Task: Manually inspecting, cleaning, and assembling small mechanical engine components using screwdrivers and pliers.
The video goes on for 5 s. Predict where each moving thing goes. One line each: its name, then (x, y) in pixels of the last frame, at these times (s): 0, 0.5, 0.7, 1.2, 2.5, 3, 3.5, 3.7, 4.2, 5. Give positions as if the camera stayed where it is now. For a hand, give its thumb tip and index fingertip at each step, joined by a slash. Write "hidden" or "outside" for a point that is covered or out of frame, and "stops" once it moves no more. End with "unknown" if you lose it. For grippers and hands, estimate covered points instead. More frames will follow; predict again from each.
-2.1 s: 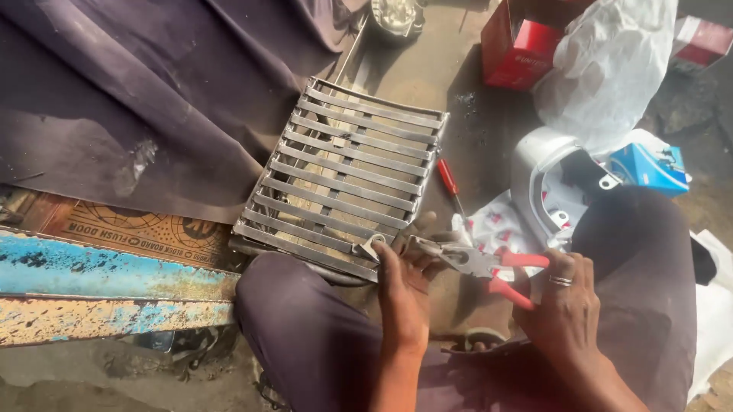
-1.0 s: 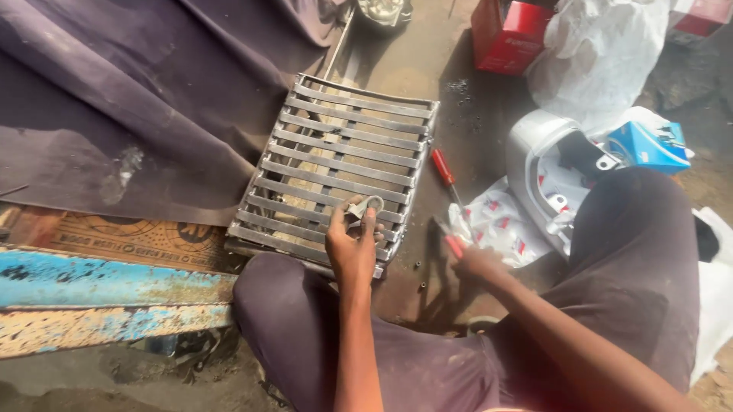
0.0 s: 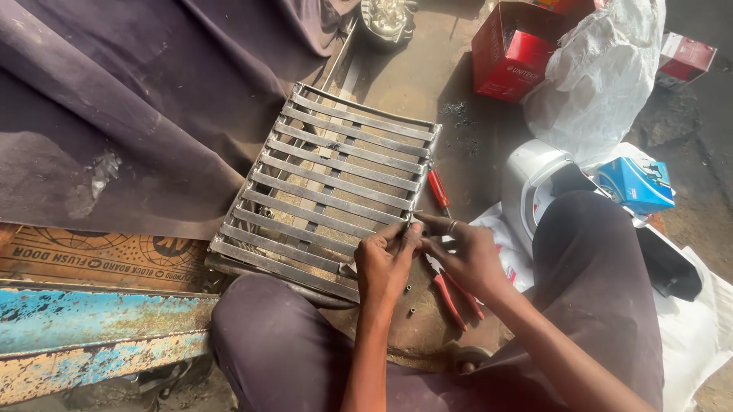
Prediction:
small metal bracket with bushing: (409, 228) (415, 222) (415, 224) (414, 239) hidden (431, 248) (427, 251) (446, 256) (461, 260) (467, 261)
left hand: (419, 225)/(420, 226) (423, 227)/(421, 224) (416, 234)/(413, 224) (401, 255)/(404, 233) unknown
right hand: (422, 244)/(419, 214) (422, 228)/(417, 216) (423, 237)/(422, 225) (426, 249)/(427, 239) (413, 255)/(407, 236) (432, 263)/(428, 246) (433, 263)/(430, 248) (452, 263)/(452, 248) (471, 271)/(463, 246) (476, 277)/(476, 256)

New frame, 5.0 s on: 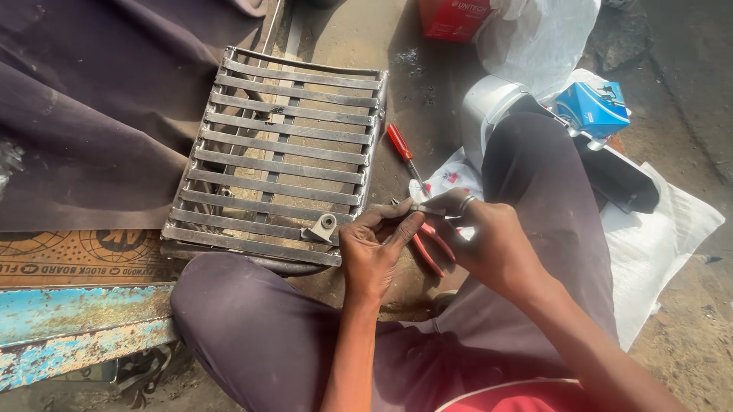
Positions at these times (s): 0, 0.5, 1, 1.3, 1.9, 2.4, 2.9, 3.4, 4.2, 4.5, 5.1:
red-handled screwdriver: (410, 161) (410, 161) (410, 161) (410, 161) (410, 161) (410, 161) (410, 161) (417, 166) hidden hidden (475, 305)
small metal bracket with bushing: (426, 209) (426, 215) (426, 271) (411, 307) (407, 301) (408, 292) (392, 290) (383, 295) (343, 302) (334, 298) (327, 305)
left hand: (420, 218)/(411, 202) (420, 222)/(418, 208) (430, 287)/(418, 264) (403, 310)/(398, 307) (405, 296)/(397, 299) (406, 300)/(401, 286) (388, 287)/(387, 284) (395, 292)/(379, 276) (343, 301)/(347, 289) (314, 299)/(322, 285) (286, 287)/(305, 283)
right hand: (436, 223)/(433, 203) (440, 229)/(430, 208) (433, 284)/(435, 272) (415, 323)/(421, 310) (417, 315)/(413, 299) (420, 301)/(412, 286) (404, 269)/(405, 274) (413, 188)/(424, 183) unknown

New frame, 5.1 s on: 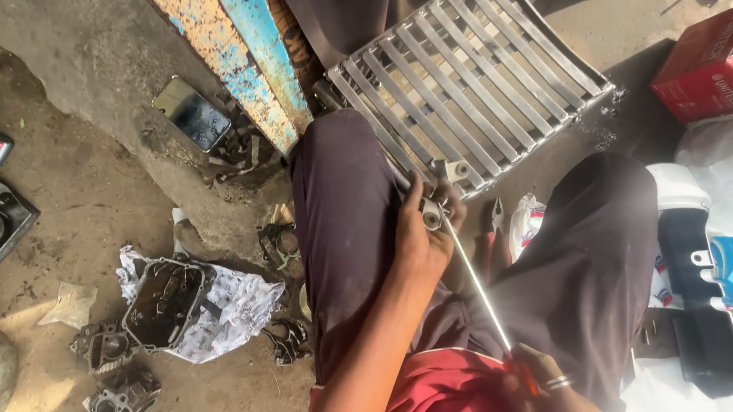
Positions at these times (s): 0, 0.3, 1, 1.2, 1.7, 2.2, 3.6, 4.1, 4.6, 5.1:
red-handled screwdriver: (499, 327) (503, 325) (503, 319) (499, 322) (499, 323) (505, 339) hidden hidden (510, 354) (511, 370)
small metal bracket with bushing: (432, 214) (423, 199) (431, 192) (429, 193) (433, 194) (443, 195) (459, 201) (465, 204) (470, 210) (481, 219)
left hand: (415, 175)/(431, 184) (407, 171)/(435, 169) (427, 161)/(439, 170) (429, 159)/(440, 174) (408, 155)/(445, 164) (442, 165)/(470, 197) (462, 172)/(484, 208) (475, 180)/(490, 218) (487, 188)/(494, 227) (501, 200)/(504, 241)
right hand: (517, 372)/(518, 352) (531, 389)/(526, 352) (531, 381)/(526, 344) (526, 385)/(518, 347) (527, 368)/(528, 352) outside/(525, 378) unknown

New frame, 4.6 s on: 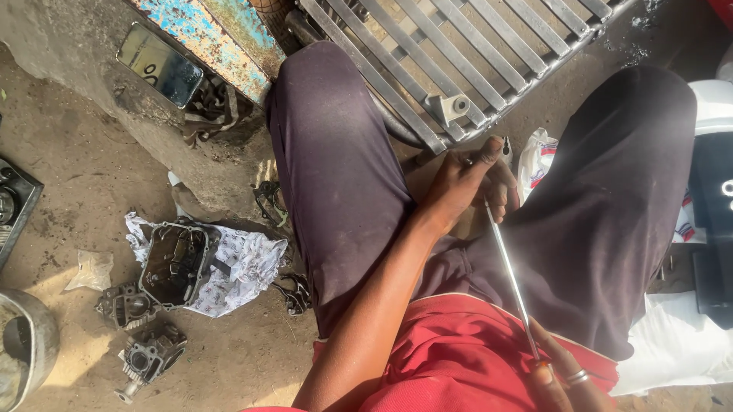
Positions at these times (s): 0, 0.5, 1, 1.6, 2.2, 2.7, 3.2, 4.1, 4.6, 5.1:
red-handled screwdriver: (525, 316) (525, 335) (516, 326) (505, 317) (505, 322) (507, 321) (509, 312) (511, 303) (509, 314) (519, 327)
small metal bracket with bushing: (476, 167) (491, 175) (493, 181) (475, 187) (473, 193) (477, 197) (478, 195) (479, 194) (485, 194) (488, 202)
left hand: (497, 140)/(507, 185) (516, 151)/(518, 198) (472, 136)/(526, 187) (467, 153)/(472, 171) (462, 170)/(481, 173) (471, 179)/(492, 180) (474, 181)/(490, 182) (476, 184)/(484, 192) (480, 183)/(484, 196) (486, 186)/(505, 191)

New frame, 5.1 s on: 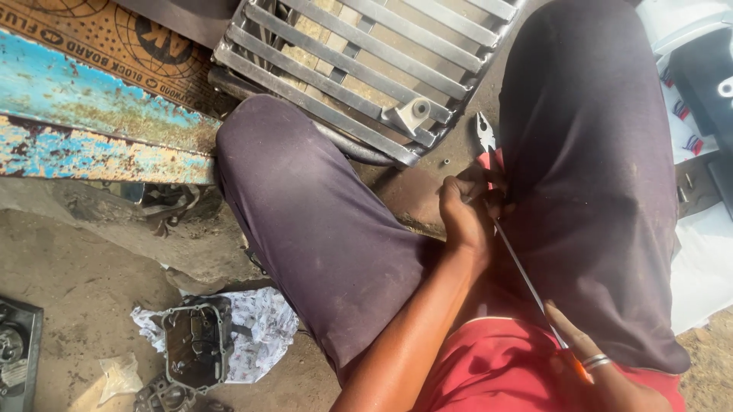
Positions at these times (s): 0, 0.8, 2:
red-handled screwdriver: (545, 311) (552, 325) (542, 313)
small metal bracket with bushing: (473, 195) (478, 195) (496, 175)
left hand: (466, 179)/(487, 179) (479, 171)/(479, 186) (495, 154)/(511, 175)
right hand: (561, 354)/(559, 316) (560, 344)/(553, 309) (557, 344)/(541, 307)

